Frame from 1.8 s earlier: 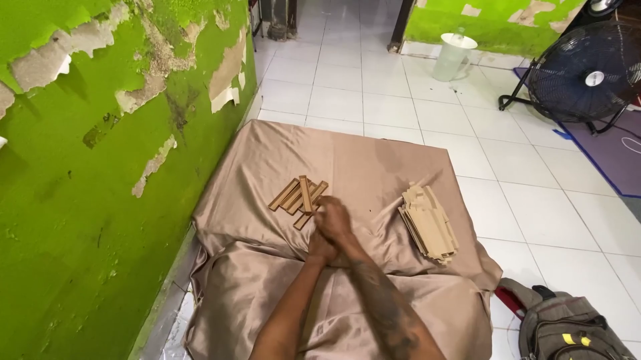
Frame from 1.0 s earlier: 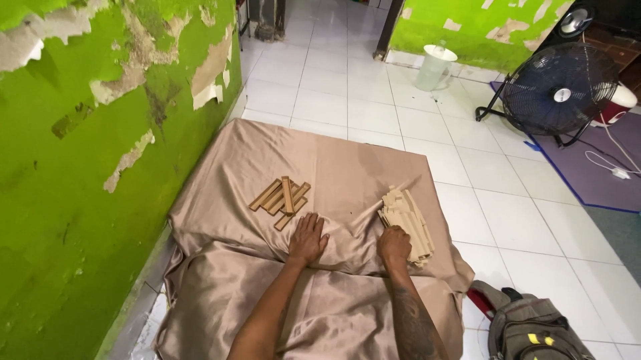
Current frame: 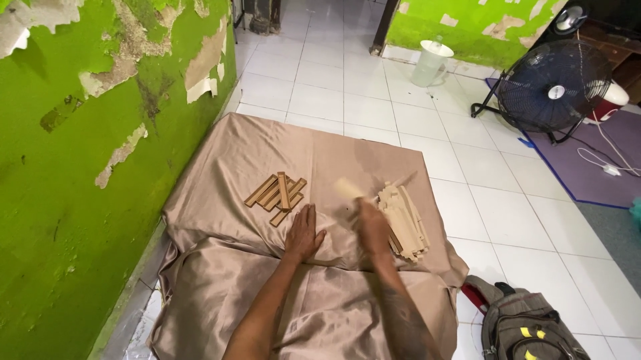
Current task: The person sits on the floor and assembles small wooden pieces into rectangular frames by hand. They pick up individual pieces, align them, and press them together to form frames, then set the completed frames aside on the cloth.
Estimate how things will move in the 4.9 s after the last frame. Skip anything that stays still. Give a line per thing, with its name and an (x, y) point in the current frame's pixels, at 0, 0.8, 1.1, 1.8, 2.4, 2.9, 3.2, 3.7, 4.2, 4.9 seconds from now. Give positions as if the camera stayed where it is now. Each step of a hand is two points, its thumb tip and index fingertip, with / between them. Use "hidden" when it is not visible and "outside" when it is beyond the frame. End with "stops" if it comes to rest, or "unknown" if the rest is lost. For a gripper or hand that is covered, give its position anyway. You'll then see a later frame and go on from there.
flat tan cardboard box blank: (352, 192) (331, 224) (332, 225) (330, 225) (330, 226) (329, 226) (330, 224) (327, 226) (329, 228) (331, 230)
left hand: (326, 232)/(316, 210) (321, 226)/(320, 227) (323, 229)/(323, 227) unknown
right hand: (361, 210)/(363, 207) (345, 231)/(342, 227) (337, 238)/(333, 234) (333, 247)/(335, 234) (333, 251)/(334, 231) (335, 249)/(339, 235) (336, 249)/(337, 225) (334, 246)/(334, 241) (336, 244)/(337, 241) (338, 256)/(334, 238)

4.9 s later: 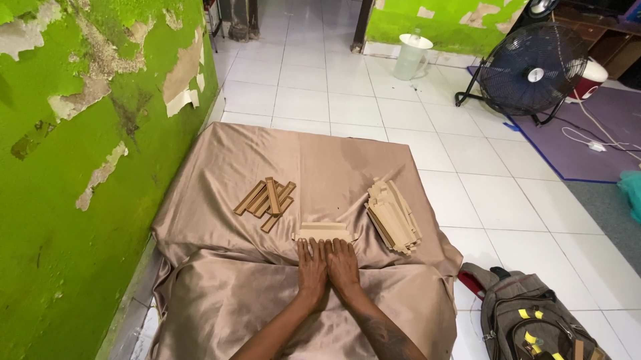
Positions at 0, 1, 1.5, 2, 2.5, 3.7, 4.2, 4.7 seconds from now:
flat tan cardboard box blank: (324, 233) (331, 227) (330, 227) (330, 224) (329, 226) (330, 230) (338, 231) (332, 232)
left hand: (332, 274)/(327, 242) (326, 256)/(325, 233) (323, 253)/(321, 236) (321, 252)/(322, 234) (322, 252)/(326, 233) (322, 250)/(321, 232) (330, 238)/(330, 236) (324, 241)/(319, 238)
right hand: (333, 258)/(328, 241) (334, 250)/(335, 235) (330, 249)/(331, 239) (330, 252)/(331, 243) (331, 254)/(332, 246) (330, 264)/(334, 255) (337, 270)/(333, 246) (326, 247)/(328, 248)

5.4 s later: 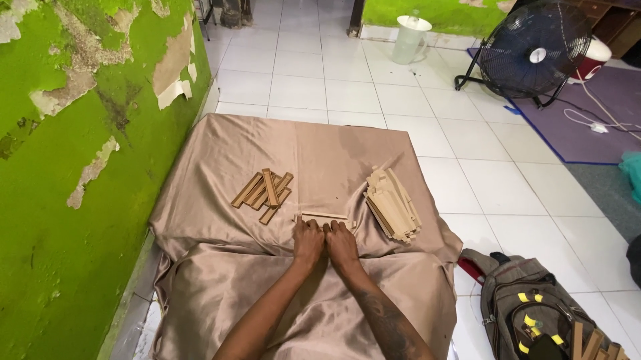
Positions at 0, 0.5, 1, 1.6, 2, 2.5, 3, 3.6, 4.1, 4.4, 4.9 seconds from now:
flat tan cardboard box blank: (324, 220) (324, 221) (322, 223) (322, 225) (321, 215) (322, 223) (322, 229) (320, 232) (320, 226) stops
right hand: (327, 234)/(324, 229) (331, 238)/(334, 229) (325, 239)/(327, 231) (322, 244)/(322, 232) (325, 236)/(323, 222) (322, 245)/(322, 228) (331, 249)/(324, 233) (329, 243)/(326, 245) (329, 228)/(326, 233) (322, 237)/(320, 229) (324, 248)/(320, 230)

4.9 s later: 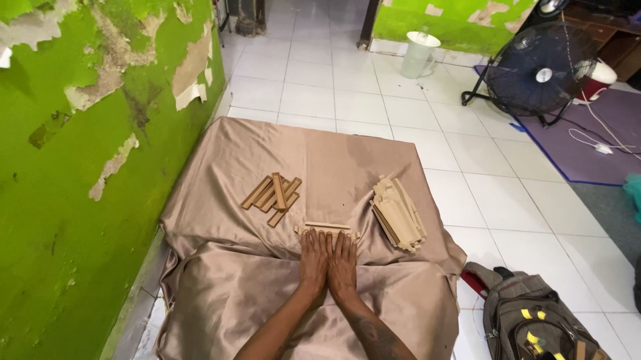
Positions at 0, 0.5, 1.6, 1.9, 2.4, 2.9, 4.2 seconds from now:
left hand: (325, 255)/(323, 233) (322, 253)/(319, 233) (325, 253)/(321, 231) (326, 257)/(322, 231) (317, 228)/(315, 230) (318, 233)/(318, 231) (320, 225)/(321, 228)
right hand: (330, 254)/(327, 235) (330, 258)/(331, 236) (332, 227)/(334, 213) (333, 231)/(331, 230) (333, 233)/(332, 232) (332, 235)/(333, 234) (335, 230)/(334, 231)

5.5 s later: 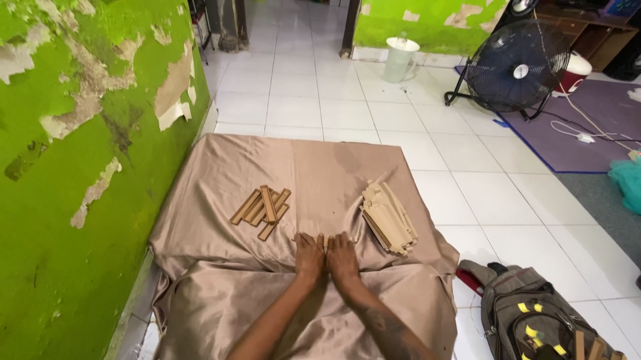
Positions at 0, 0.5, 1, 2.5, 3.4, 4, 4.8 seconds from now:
flat tan cardboard box blank: (325, 241) (325, 241) (327, 241) (325, 243) (319, 232) (316, 227) (321, 232)
left hand: (317, 248)/(322, 236) (321, 258)/(322, 236) (321, 262)/(320, 238) (319, 250)/(313, 246) (320, 243)/(320, 225) (323, 240)/(319, 236) (319, 238)/(312, 228)
right hand: (331, 250)/(329, 238) (330, 250)/(326, 235) (330, 253)/(327, 238) (324, 258)/(325, 231) (323, 236)/(323, 235) (324, 239)/(324, 237) (327, 241)/(329, 235)

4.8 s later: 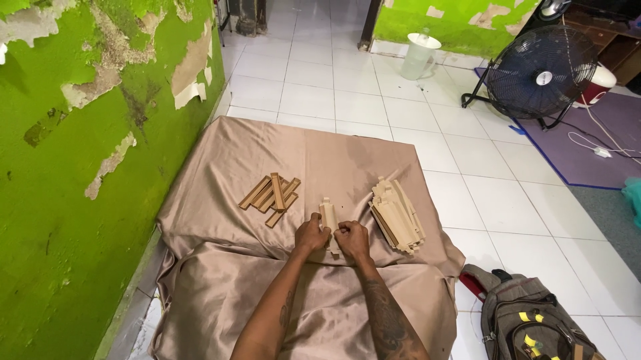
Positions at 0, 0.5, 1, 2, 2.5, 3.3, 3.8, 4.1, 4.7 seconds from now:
left hand: (328, 229)/(321, 219) (325, 227)/(319, 226) (329, 229)/(326, 218) (328, 246)/(325, 225) (326, 250)/(321, 222) (322, 249)/(323, 222) (318, 253)/(320, 224) (318, 249)/(321, 223) (324, 240)/(319, 231)
right hand: (334, 234)/(337, 227) (335, 228)/(337, 222) (333, 230)/(331, 218) (330, 240)/(328, 222) (326, 243)/(325, 221) (323, 251)/(328, 225) (322, 247)/(326, 224) (323, 247)/(329, 224) (328, 238)/(333, 230)

